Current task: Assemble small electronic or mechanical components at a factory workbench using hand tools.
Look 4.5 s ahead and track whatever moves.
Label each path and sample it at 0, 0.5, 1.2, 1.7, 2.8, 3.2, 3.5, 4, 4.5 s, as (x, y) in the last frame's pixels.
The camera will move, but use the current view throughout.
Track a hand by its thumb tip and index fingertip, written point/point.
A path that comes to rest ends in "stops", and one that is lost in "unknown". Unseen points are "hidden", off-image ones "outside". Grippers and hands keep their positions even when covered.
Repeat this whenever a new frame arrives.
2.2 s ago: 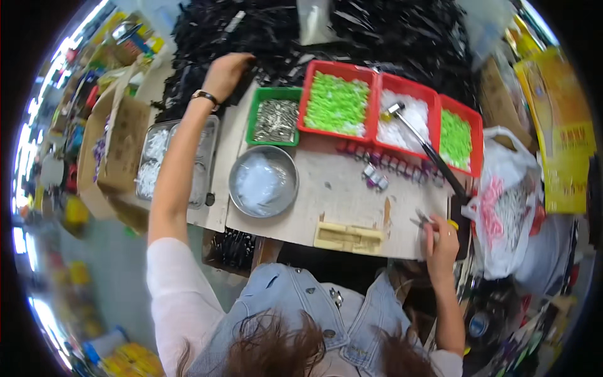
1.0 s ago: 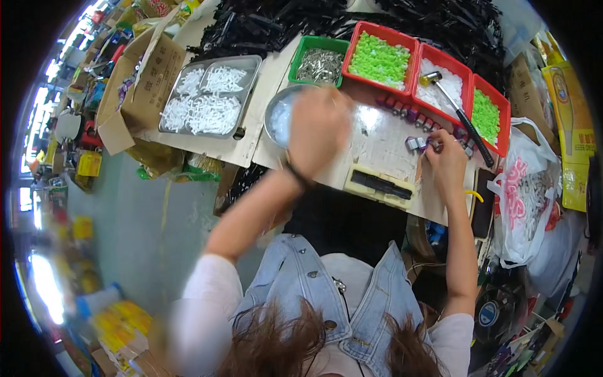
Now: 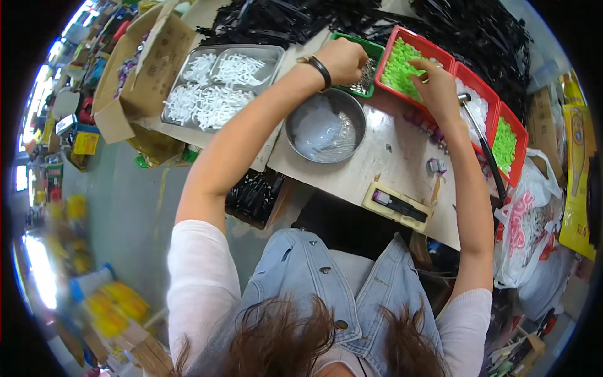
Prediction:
green plastic gear: hidden hidden (430, 218) (398, 223) hidden hidden (392, 204) stops
left hand: (355, 69)/(356, 68) (385, 87)/(382, 83) (411, 224)/(413, 219) (389, 230)/(388, 222) (385, 217)/(392, 208) (388, 217)/(391, 210) (384, 217)/(387, 211) (404, 236)/(406, 230) (393, 234)/(397, 229)
right hand: (413, 76)/(412, 65) (444, 115)/(443, 103) (427, 220)/(430, 207) (401, 223)/(405, 216) (459, 112)/(458, 110) (457, 112)/(459, 108) (473, 116)/(475, 115) (412, 230)/(417, 223) (406, 241)/(409, 229)

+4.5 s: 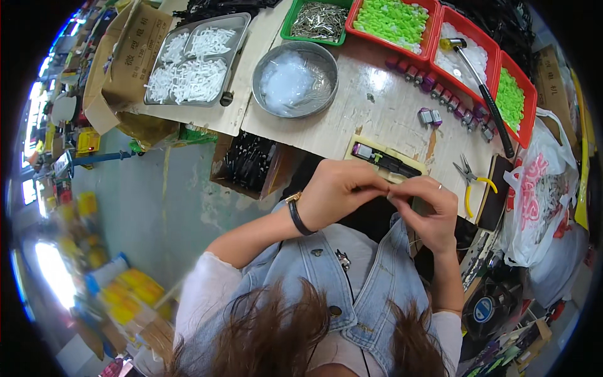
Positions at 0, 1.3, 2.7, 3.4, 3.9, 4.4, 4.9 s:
white plastic gear: (389, 193) (382, 165) hidden (381, 159) stops
green plastic gear: hidden hidden (425, 169) (385, 193) (395, 163) (390, 160) (386, 157)
left hand: (380, 194)/(385, 187) (379, 176)/(378, 167) (402, 199)/(403, 188) (378, 199)/(391, 182) (373, 192)/(387, 159) (339, 160)/(343, 116) (225, 35)/(226, 33)
right hand: (397, 203)/(398, 187) (397, 169)/(397, 163) (438, 169)/(443, 160) (388, 206)/(394, 194) (403, 169)/(405, 162) (391, 171)/(397, 166) (533, 187)/(536, 183)

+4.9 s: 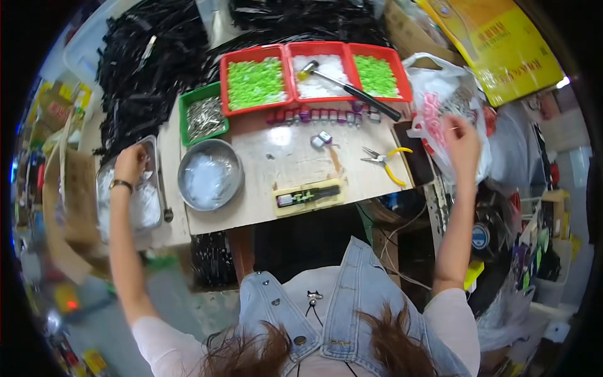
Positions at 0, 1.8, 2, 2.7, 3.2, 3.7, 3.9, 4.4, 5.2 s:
black plastic housing cover: hidden hidden hidden hidden hidden hidden hidden (316, 28) (318, 196)
white plastic shaft piece: hidden (272, 212) (282, 217) (327, 192) (321, 195) (325, 194) (328, 192) (328, 192) hidden
left hand: (144, 158)/(144, 155) (257, 219)/(256, 209) (267, 218)/(270, 210) (314, 206)/(308, 198) (314, 207)/(314, 190) (318, 210)/(319, 194) (322, 206)/(322, 193) (291, 191)/(282, 168) (309, 225)/(298, 185)
right hand: (440, 127)/(441, 121) (304, 217)/(298, 195) (314, 218)/(307, 202) (346, 203)/(343, 187) (339, 205)/(332, 189) (345, 181)/(341, 170) (349, 40)/(348, 34) (319, 47)/(319, 38) (320, 206)/(316, 183)

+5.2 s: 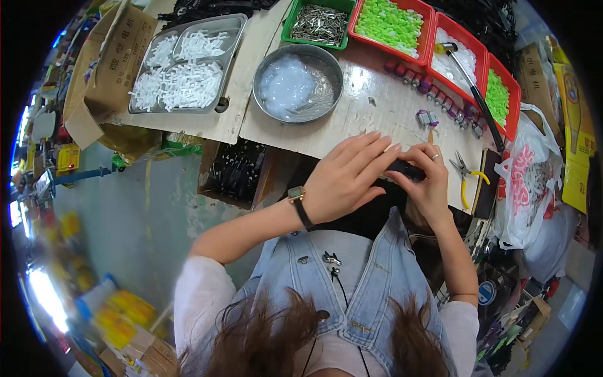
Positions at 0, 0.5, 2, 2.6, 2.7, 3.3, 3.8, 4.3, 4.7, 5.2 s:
small hammer with black handle: (474, 90) (496, 107) (471, 83) (476, 91) stops
yellow-handled pliers: (465, 172) (465, 172) (465, 172) (462, 165) (430, 150) (314, 190) (451, 168) (477, 177) (482, 186) (482, 186)
black plastic housing half: (397, 168) (397, 168) (375, 154) (340, 151) (330, 151) (258, 238) hidden hidden hidden hidden
black plastic housing cover: (399, 167) (399, 165) (373, 151) (339, 150) (332, 147) (276, 226) hidden hidden hidden hidden
black plastic housing half: hidden hidden hidden hidden hidden hidden hidden outside (324, 38) (394, 163)
small motor with purple cap: hidden hidden hidden hidden hidden hidden hidden (430, 116) (437, 121) (434, 128)
white plastic shaft piece: hidden hidden hidden (343, 148) (331, 141) (301, 199) hidden hidden hidden hidden
left hand: (376, 190)/(394, 145) (376, 161)/(394, 144) (424, 193)/(430, 172) (328, 152)/(343, 144) (340, 149)/(344, 141) (287, 199)/(302, 208) (286, 32)/(283, 22) outside (335, 49)/(354, 32) (359, 168)/(382, 160)
right hand: (391, 176)/(400, 152) (488, 129)/(493, 116) (475, 103)/(477, 88) (452, 164)/(451, 152) (426, 156)/(428, 145) (334, 185)/(334, 179) (445, 175)/(451, 160) (451, 167)/(460, 148) (429, 127)/(436, 115) (434, 135)/(440, 129)

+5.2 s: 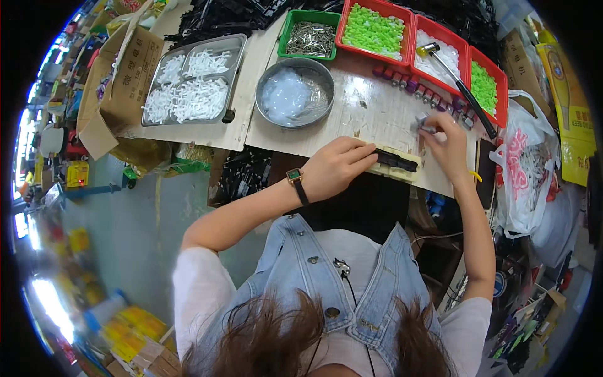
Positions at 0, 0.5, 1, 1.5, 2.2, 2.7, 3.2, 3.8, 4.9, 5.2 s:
small motor with purple cap: (426, 125) (427, 136) (375, 152) (364, 151) stops
white plastic gear: hidden hidden hidden hidden hidden (410, 155) (382, 170) (376, 155) stops
left hand: (357, 167)/(377, 158) (311, 46)/(311, 44) (313, 34)/(310, 35) (313, 35)/(316, 33) (363, 141)/(366, 139) (405, 168)/(403, 167) (380, 182)/(379, 176) (375, 173)/(374, 164) (374, 164)/(372, 158) (381, 179)/(378, 174)
right hand: (426, 132)/(432, 125) (433, 145)/(435, 138) (385, 157)/(385, 143) (386, 88)/(385, 74) (392, 80)/(385, 74) (410, 162)/(409, 149) (388, 176)/(389, 169) (387, 161)/(389, 156) (419, 108)/(416, 103) (392, 172)/(390, 162)

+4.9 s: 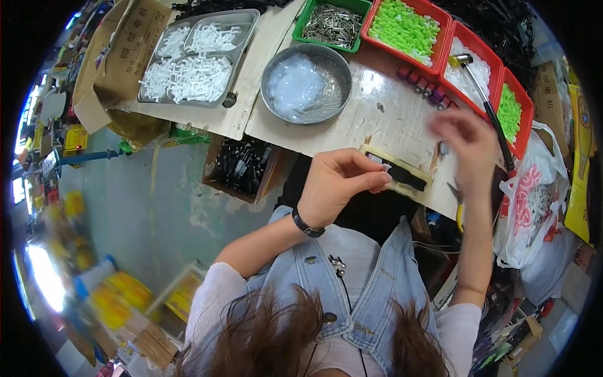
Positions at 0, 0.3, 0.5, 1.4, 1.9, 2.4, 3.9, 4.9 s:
white plastic gear: hidden (391, 184) (393, 188) (390, 168) stops
left hand: (382, 179)/(381, 171) (387, 196)/(385, 190) (386, 196)/(385, 191) (380, 188)/(382, 184) (381, 189)/(384, 186) (406, 215)/(408, 213) (390, 205)/(404, 173) (265, 68)/(265, 47)
right hand: (442, 124)/(439, 117) (400, 189)/(400, 179) (400, 195)/(403, 185) (414, 173)/(415, 165) (506, 128)/(508, 125) (413, 208)/(418, 200) (411, 192)/(414, 186) (397, 181)/(404, 171)

